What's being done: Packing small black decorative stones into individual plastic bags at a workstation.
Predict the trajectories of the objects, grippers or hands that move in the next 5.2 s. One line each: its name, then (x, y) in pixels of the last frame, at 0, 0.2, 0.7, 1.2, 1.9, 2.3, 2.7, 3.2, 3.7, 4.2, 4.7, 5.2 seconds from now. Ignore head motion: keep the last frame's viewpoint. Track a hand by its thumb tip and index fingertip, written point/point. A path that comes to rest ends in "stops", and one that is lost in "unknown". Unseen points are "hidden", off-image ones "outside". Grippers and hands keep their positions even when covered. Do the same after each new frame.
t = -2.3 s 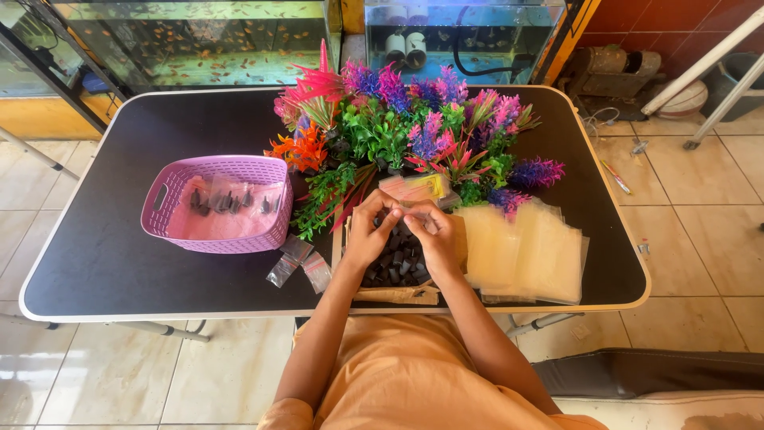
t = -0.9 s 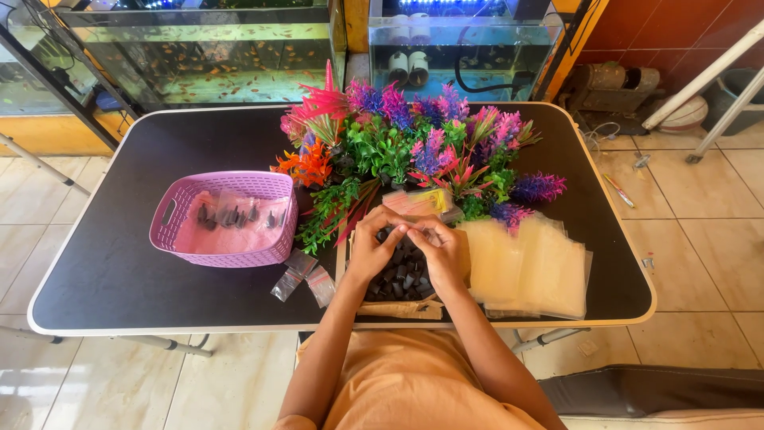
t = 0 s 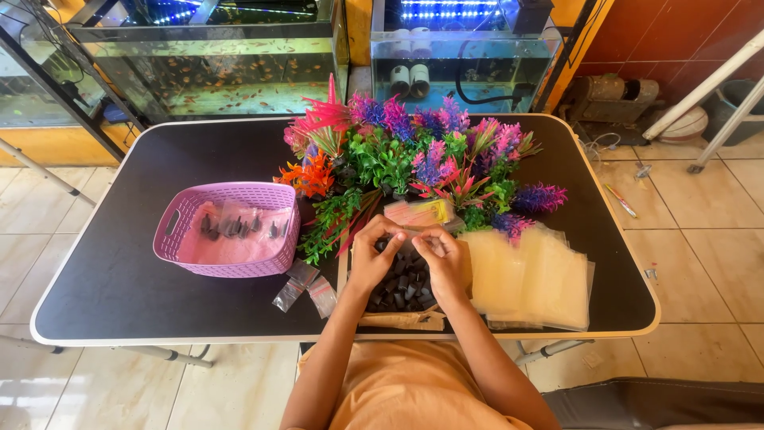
small clear zip bag with black stone: (407, 235) (407, 235) (350, 211) (250, 221) (248, 223) (252, 222) (254, 223) stops
small clear zip bag: hidden hidden hidden hidden hidden hidden hidden (408, 213) (400, 210) (416, 227) (412, 234) (412, 234)
left hand: (405, 233)/(407, 233) (405, 232)/(406, 234) (347, 201)/(353, 205) (253, 203)/(255, 201) (256, 217)/(255, 202) (259, 224)/(262, 220) (281, 177)/(282, 173) (400, 214)/(405, 206) (399, 198)/(406, 192) (416, 233)/(424, 225) (412, 233)/(420, 231) (414, 232)/(418, 229)
right hand: (412, 239)/(419, 240) (411, 240)/(418, 242) (416, 234)/(415, 240) (416, 234)/(416, 239) (415, 235)/(414, 240) (413, 236)/(413, 241) (414, 236)/(413, 239) (415, 238)/(414, 240) (416, 236)/(415, 239) (419, 234)/(430, 221) (415, 235)/(420, 229) (417, 233)/(420, 230)

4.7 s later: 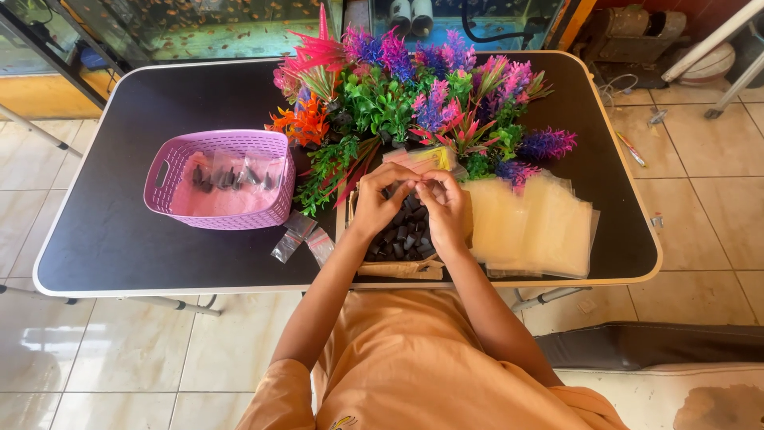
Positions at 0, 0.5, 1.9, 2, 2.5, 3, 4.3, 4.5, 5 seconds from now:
small clear zip bag: (414, 182) (414, 181) (387, 177) (387, 175) (388, 178) (389, 180) (384, 181) stops
left hand: (414, 180)/(423, 177) (416, 178)/(421, 176) (395, 164)/(395, 161) (393, 163)/(396, 158) (405, 173)/(397, 170) (410, 176)/(390, 177) (407, 175)/(388, 176) (406, 174)/(387, 174) (403, 170)/(386, 170)
right hand: (417, 182)/(423, 176) (420, 180)/(422, 177) (387, 201)/(388, 196) (383, 209)/(382, 202) (380, 220)/(387, 220) (377, 221)/(385, 223) (386, 214)/(379, 218) (380, 211)/(379, 209) (399, 195)/(395, 186)

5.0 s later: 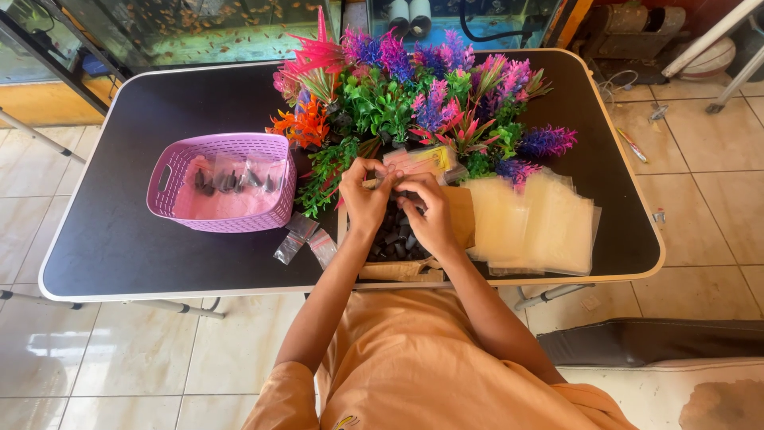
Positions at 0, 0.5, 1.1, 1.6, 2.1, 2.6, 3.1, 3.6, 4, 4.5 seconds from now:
small clear zip bag: (382, 179) (389, 182) (395, 185) (401, 185) (402, 187) (404, 184) (411, 182) (416, 183) (418, 182) (412, 187)
left hand: (403, 171)/(386, 170) (409, 179)/(400, 169) (408, 186)/(410, 176) (410, 190)/(416, 177) (414, 190)/(419, 178) (416, 185)/(416, 174) (418, 180)/(418, 173) (421, 182)/(421, 173) (414, 178)/(414, 175) (418, 183)/(420, 184)
right hand: (400, 195)/(395, 186) (412, 187)/(419, 188) (412, 185)/(420, 184) (414, 182)/(419, 175) (416, 180)/(422, 182) (414, 185)/(420, 177) (421, 183)/(419, 171) (425, 184)/(430, 182) (425, 184)/(434, 176) (416, 188)/(425, 172)

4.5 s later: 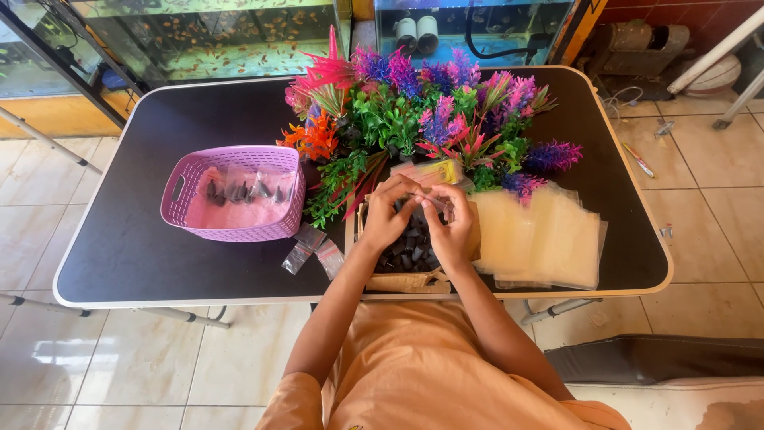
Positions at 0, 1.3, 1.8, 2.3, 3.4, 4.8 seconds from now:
small clear zip bag: (419, 198) (424, 198) (424, 197) (420, 197) (212, 184) hidden
left hand: (425, 194)/(427, 196) (424, 197)/(423, 196) (422, 195)/(423, 195) (413, 190)/(413, 189) (211, 166)/(212, 162) (214, 166)/(218, 166)
right hand: (423, 200)/(432, 184) (428, 201)/(442, 193) (430, 200)/(444, 194) (421, 201)/(442, 190) (422, 202)/(435, 188) (411, 208)/(419, 201)

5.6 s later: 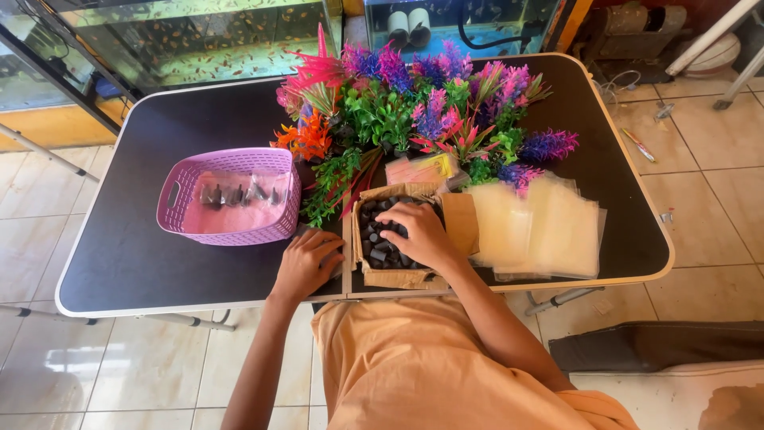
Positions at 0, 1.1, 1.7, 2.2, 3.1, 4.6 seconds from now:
small clear zip bag: hidden hidden hidden hidden (405, 168) (401, 202)
left hand: (342, 255)/(342, 245) (323, 249)/(322, 243) (319, 241)/(307, 249) (325, 250)/(319, 229) (401, 161)/(402, 165) (410, 208)/(412, 197)
right hand: (382, 233)/(376, 221) (383, 233)/(377, 221) (383, 232)/(377, 222) (382, 234)/(377, 223) (383, 232)/(378, 221) (402, 206)/(406, 201)

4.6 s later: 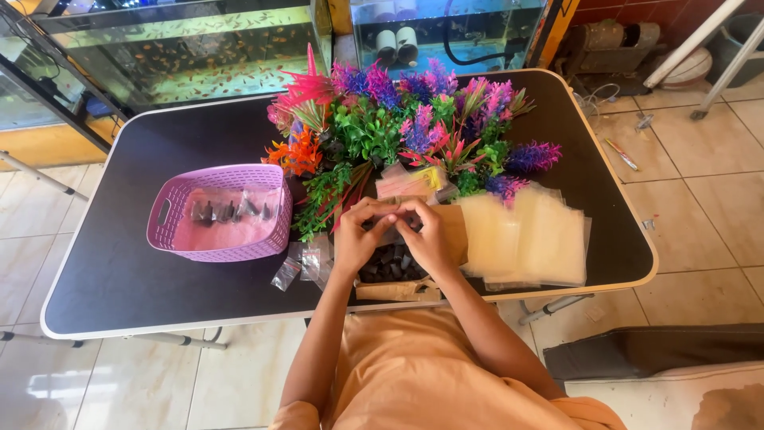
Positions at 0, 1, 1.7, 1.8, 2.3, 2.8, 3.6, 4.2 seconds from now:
small clear zip bag: (389, 213) (368, 211) (367, 211) (366, 211) (365, 212) (362, 209) (374, 211) (369, 208)
left hand: (397, 218)/(400, 207) (390, 202)/(374, 207) (389, 205)/(370, 200) (389, 206)/(369, 198) (385, 206)/(368, 195) (374, 202)/(367, 186) (400, 224)/(377, 185) (393, 215)/(371, 184)
right hand: (391, 217)/(394, 211) (379, 244)/(382, 234) (388, 236)/(378, 230) (388, 236)/(379, 230) (387, 236)/(379, 225) (391, 235)/(377, 226) (387, 222)/(387, 219) (401, 214)/(400, 208)

